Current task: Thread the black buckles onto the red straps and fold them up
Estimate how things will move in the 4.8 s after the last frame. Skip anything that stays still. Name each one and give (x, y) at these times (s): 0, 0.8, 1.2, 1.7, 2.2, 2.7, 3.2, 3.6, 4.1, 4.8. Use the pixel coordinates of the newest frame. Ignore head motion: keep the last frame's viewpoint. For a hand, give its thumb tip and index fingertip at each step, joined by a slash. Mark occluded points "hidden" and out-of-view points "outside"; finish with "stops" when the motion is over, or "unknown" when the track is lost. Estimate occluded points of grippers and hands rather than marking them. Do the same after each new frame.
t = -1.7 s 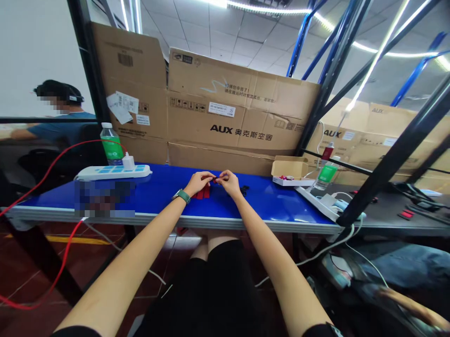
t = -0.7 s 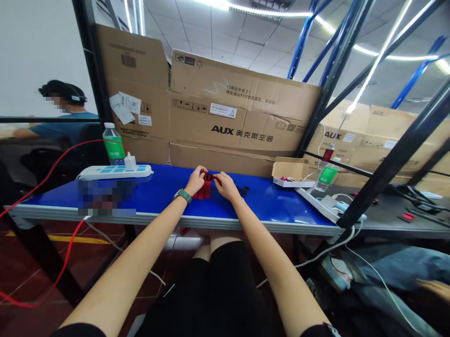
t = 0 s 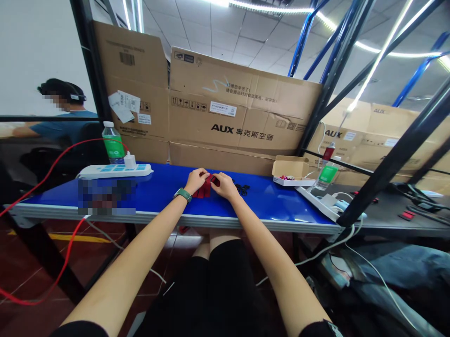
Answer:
red strap: (210, 180) (210, 178) (209, 177) (217, 178) (217, 187) (218, 188) (216, 187) (214, 187) (209, 183) (210, 184)
black buckle: hidden hidden hidden hidden hidden hidden hidden (234, 187) (227, 190) (220, 178)
left hand: (209, 174)/(208, 176) (202, 172)/(204, 175) (203, 172)/(205, 175) (192, 172)/(192, 175) (209, 181)/(213, 179) (218, 189)/(216, 188) (214, 186)/(216, 185) (215, 183)/(213, 184) (211, 180)/(210, 180) (208, 180)/(209, 183)
right hand: (211, 183)/(211, 177) (212, 179)/(213, 173) (211, 181)/(213, 175) (221, 179)/(221, 172) (240, 183)/(236, 178) (239, 183)/(240, 182) (241, 181)/(239, 181) (235, 189)/(235, 186) (226, 193)/(225, 189) (220, 178)/(216, 177)

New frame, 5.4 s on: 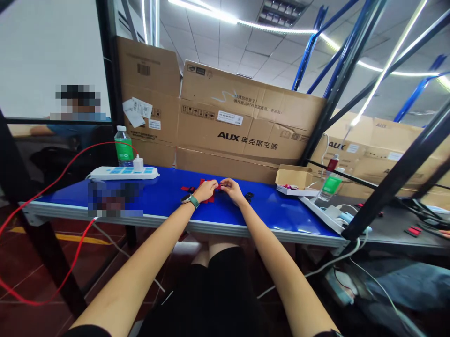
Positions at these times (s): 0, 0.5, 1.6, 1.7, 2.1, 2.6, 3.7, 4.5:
left hand: (216, 184)/(217, 189) (218, 187)/(218, 191) (218, 189)/(222, 186) (220, 193)/(222, 187) (218, 194)/(221, 187) (222, 193)/(224, 187) (213, 187)/(214, 184) (214, 184)/(217, 184)

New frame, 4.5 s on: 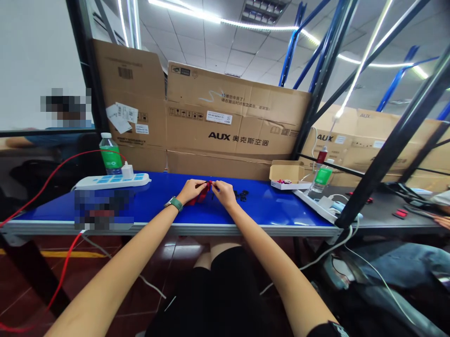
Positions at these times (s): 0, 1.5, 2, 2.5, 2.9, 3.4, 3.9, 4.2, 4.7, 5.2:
right hand: (212, 185)/(212, 190) (211, 188)/(211, 190) (212, 188)/(211, 192) (213, 182)/(214, 183) (214, 183)/(216, 180) (209, 186)/(209, 181) (210, 184)/(209, 183) (210, 184)/(209, 185) (209, 186)/(209, 187) (213, 184)/(214, 183)

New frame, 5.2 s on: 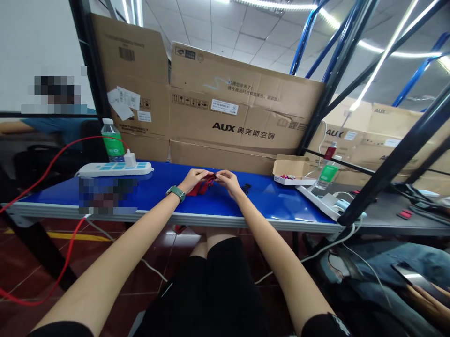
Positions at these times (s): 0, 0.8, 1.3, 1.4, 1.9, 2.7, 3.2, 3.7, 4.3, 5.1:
red strap: (212, 177) (212, 177) (214, 176) (212, 177) (213, 178) (214, 180) (220, 183) (222, 179) stops
red strap: hidden hidden hidden hidden hidden hidden (207, 184) (209, 189) (210, 195) (217, 191)
black buckle: (214, 178) (213, 184) (219, 181) (218, 181) (216, 183) (217, 186) hidden hidden (227, 184) (227, 184)
left hand: (209, 172)/(213, 174) (213, 178)/(214, 177) (211, 179)/(212, 179) (209, 178)/(211, 178) (212, 180)/(214, 179) (215, 186)/(215, 183) (205, 183)/(209, 183) (205, 184)/(213, 184) (209, 186)/(214, 187) (214, 194)/(218, 190)
right hand: (216, 175)/(217, 174) (215, 178)/(214, 175) (219, 177)/(219, 173) (218, 178)/(218, 172) (216, 179)/(217, 175) (216, 178)/(220, 176) (219, 183)/(221, 181) (227, 183)/(222, 175) (237, 184)/(234, 182) (230, 176)/(226, 171)

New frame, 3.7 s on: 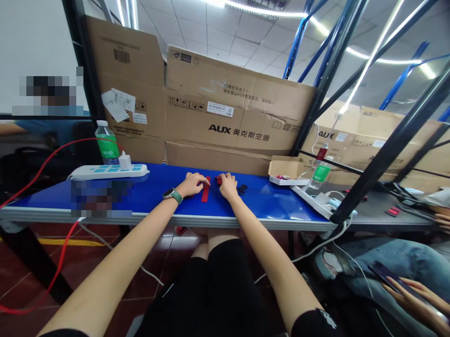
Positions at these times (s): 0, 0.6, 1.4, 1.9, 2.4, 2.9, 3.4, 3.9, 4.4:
red strap: (206, 191) (207, 197) (214, 192) (199, 195) (199, 191) (210, 182) stops
black buckle: hidden hidden (224, 177) (201, 174) (194, 169) (199, 171) (204, 178) (206, 179) (207, 180)
left hand: (202, 186)/(210, 186) (206, 187)/(211, 188) (211, 195)/(215, 191) (205, 177)/(205, 176) (196, 171)/(198, 169) (198, 173)/(202, 168) (205, 177)/(209, 175) (207, 179)/(208, 177) (208, 180)/(207, 178)
right hand: (224, 184)/(219, 177) (234, 185)/(230, 183) (227, 177)/(222, 173) (208, 185)/(208, 181) (208, 190)/(202, 189) (215, 178)/(213, 180) stops

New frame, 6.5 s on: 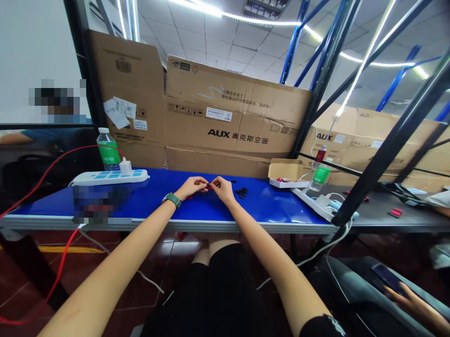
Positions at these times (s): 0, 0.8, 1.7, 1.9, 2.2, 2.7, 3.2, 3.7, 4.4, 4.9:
red strap: (209, 186) (208, 187) (210, 196) (216, 199) (215, 197) (214, 198) (213, 198) (210, 193) (207, 185) (208, 185)
black buckle: hidden hidden hidden hidden hidden hidden (219, 180) (217, 181) (211, 185) (211, 185)
left hand: (209, 186)/(207, 185) (206, 184)/(203, 185) (197, 182)/(198, 182) (209, 198)/(211, 195) (209, 197)/(207, 195) (211, 197)/(211, 196) (211, 197)/(209, 195) (209, 191)/(211, 191) (205, 182)/(205, 186) (205, 183)/(204, 187)
right hand: (210, 185)/(212, 186) (205, 190)/(205, 183) (226, 183)/(228, 182) (236, 190)/(235, 188) (238, 188)/(235, 186) (239, 190)/(240, 188) (221, 180)/(218, 179) (221, 183)/(220, 180) (212, 189)/(211, 190) (209, 188)/(209, 187)

